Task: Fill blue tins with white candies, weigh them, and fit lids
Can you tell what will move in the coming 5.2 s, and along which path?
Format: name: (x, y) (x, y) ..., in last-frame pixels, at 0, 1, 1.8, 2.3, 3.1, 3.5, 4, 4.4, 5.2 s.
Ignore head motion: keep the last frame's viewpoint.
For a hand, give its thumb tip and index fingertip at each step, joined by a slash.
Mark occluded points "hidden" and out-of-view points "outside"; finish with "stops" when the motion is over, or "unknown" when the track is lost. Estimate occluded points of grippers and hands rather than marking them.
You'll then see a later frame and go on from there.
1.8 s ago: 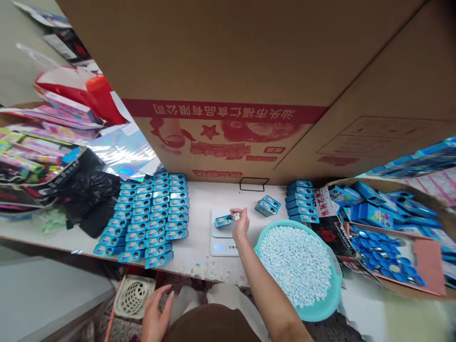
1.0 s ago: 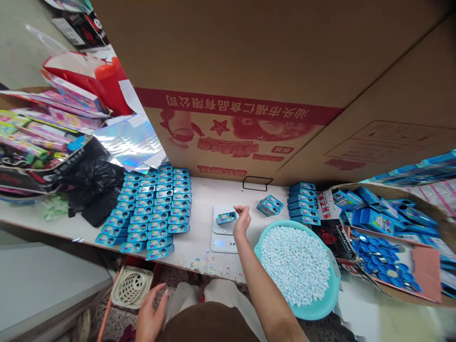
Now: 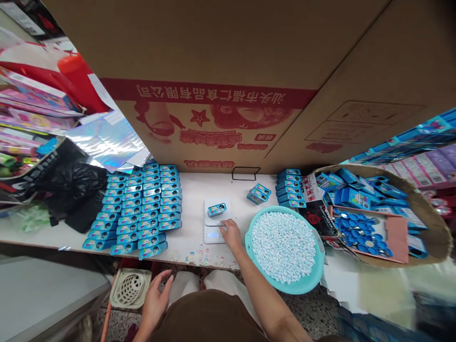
left hand: (172, 278)/(170, 273) (181, 268)/(180, 262) (179, 274)/(178, 268) (179, 273)/(178, 268) (178, 269)/(177, 264) (176, 271)/(176, 266) (182, 265)/(181, 260) stops
right hand: (223, 227)/(220, 222) (263, 230)/(260, 229) (225, 209)/(221, 208) (236, 216)/(233, 215) (229, 226)/(226, 226) (250, 227)/(248, 223) (261, 232)/(259, 229) (262, 233)/(259, 231) (233, 209)/(230, 210)

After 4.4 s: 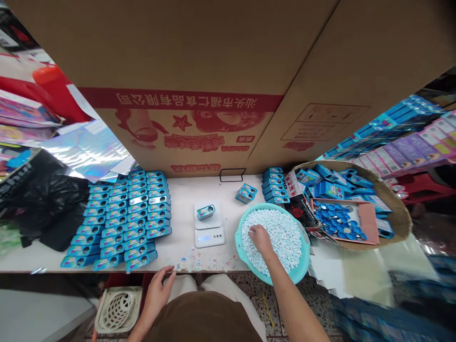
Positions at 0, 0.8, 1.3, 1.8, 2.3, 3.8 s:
blue candy tin: (206, 212) (206, 212) (206, 212) (206, 212) (206, 212) (160, 256)
left hand: (175, 272)/(174, 269) (174, 274)/(173, 270) (167, 283)/(167, 279) (168, 278)/(168, 275) (168, 278)/(168, 275) (156, 263)/(164, 252)
right hand: (251, 232)/(249, 231) (221, 211)/(218, 211) (218, 213)/(217, 211) (226, 223)/(223, 222) (210, 230)/(208, 226) (232, 245)/(233, 240)

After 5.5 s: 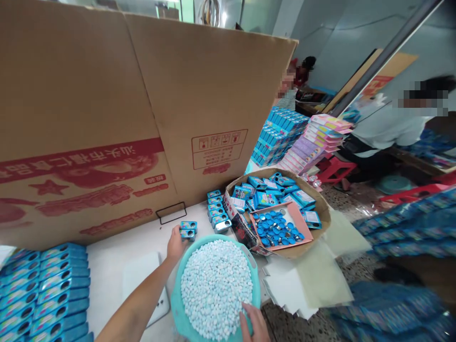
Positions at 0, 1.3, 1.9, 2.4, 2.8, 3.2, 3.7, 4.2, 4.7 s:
blue candy tin: (187, 234) (137, 287) stops
handful of white candies: hidden hidden hidden hidden hidden (184, 295) (156, 272) (145, 275) hidden
left hand: (186, 239)/(182, 227) (123, 331)/(115, 304) outside/(108, 334) outside/(110, 327) outside/(110, 332) (114, 340)/(117, 326) outside/(107, 340) outside outside
right hand: (242, 317)/(240, 307) outside outside (185, 311)/(194, 295) (189, 303)/(194, 307) (188, 273)/(187, 287) (164, 255)/(158, 265) (156, 257)/(148, 267) (150, 259)/(140, 271)

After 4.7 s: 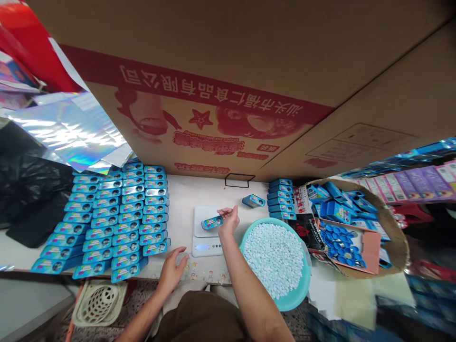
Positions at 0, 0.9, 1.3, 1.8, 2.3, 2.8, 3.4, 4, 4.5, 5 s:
left hand: (187, 255)/(186, 249) (194, 255)/(194, 249) (202, 233)/(198, 222) (204, 234)/(200, 225) (202, 237)/(199, 229) (201, 235)/(197, 229) (194, 240)/(192, 234) stops
right hand: (237, 206)/(225, 211) (279, 268)/(270, 270) (272, 274)/(266, 272) (259, 267)/(256, 260) (262, 264)/(259, 261) (246, 232)/(245, 230) (220, 219)/(219, 218) (218, 217)/(217, 215) (228, 213)/(224, 219) (241, 222)/(239, 220)

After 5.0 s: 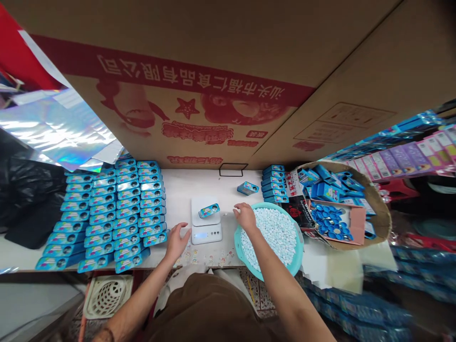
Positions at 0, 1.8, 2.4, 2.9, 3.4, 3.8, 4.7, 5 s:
right hand: (235, 209)/(234, 207) (256, 218)/(250, 216) unknown

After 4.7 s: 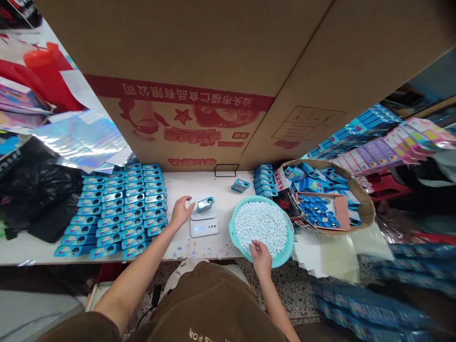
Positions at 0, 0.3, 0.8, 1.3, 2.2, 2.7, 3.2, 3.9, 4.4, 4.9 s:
blue candy tin: (205, 204) (205, 204) (205, 204) (203, 217) (158, 235) stops
blue candy tin: (241, 185) (241, 185) (241, 185) (241, 185) (241, 185) (241, 179) (215, 194) (203, 202) stops
left hand: (194, 203)/(192, 199) (201, 197)/(200, 193) (196, 211)/(195, 206) (201, 224)/(205, 216) (194, 225)/(195, 213) (236, 180)/(242, 174) (216, 197)/(217, 193) (204, 208)/(201, 195) (196, 236)/(188, 222) (193, 229)/(187, 218)
right hand: (251, 244)/(251, 243) (259, 251)/(258, 249) (252, 239)/(250, 238) (251, 253)/(251, 254) (257, 241)/(255, 240) unknown

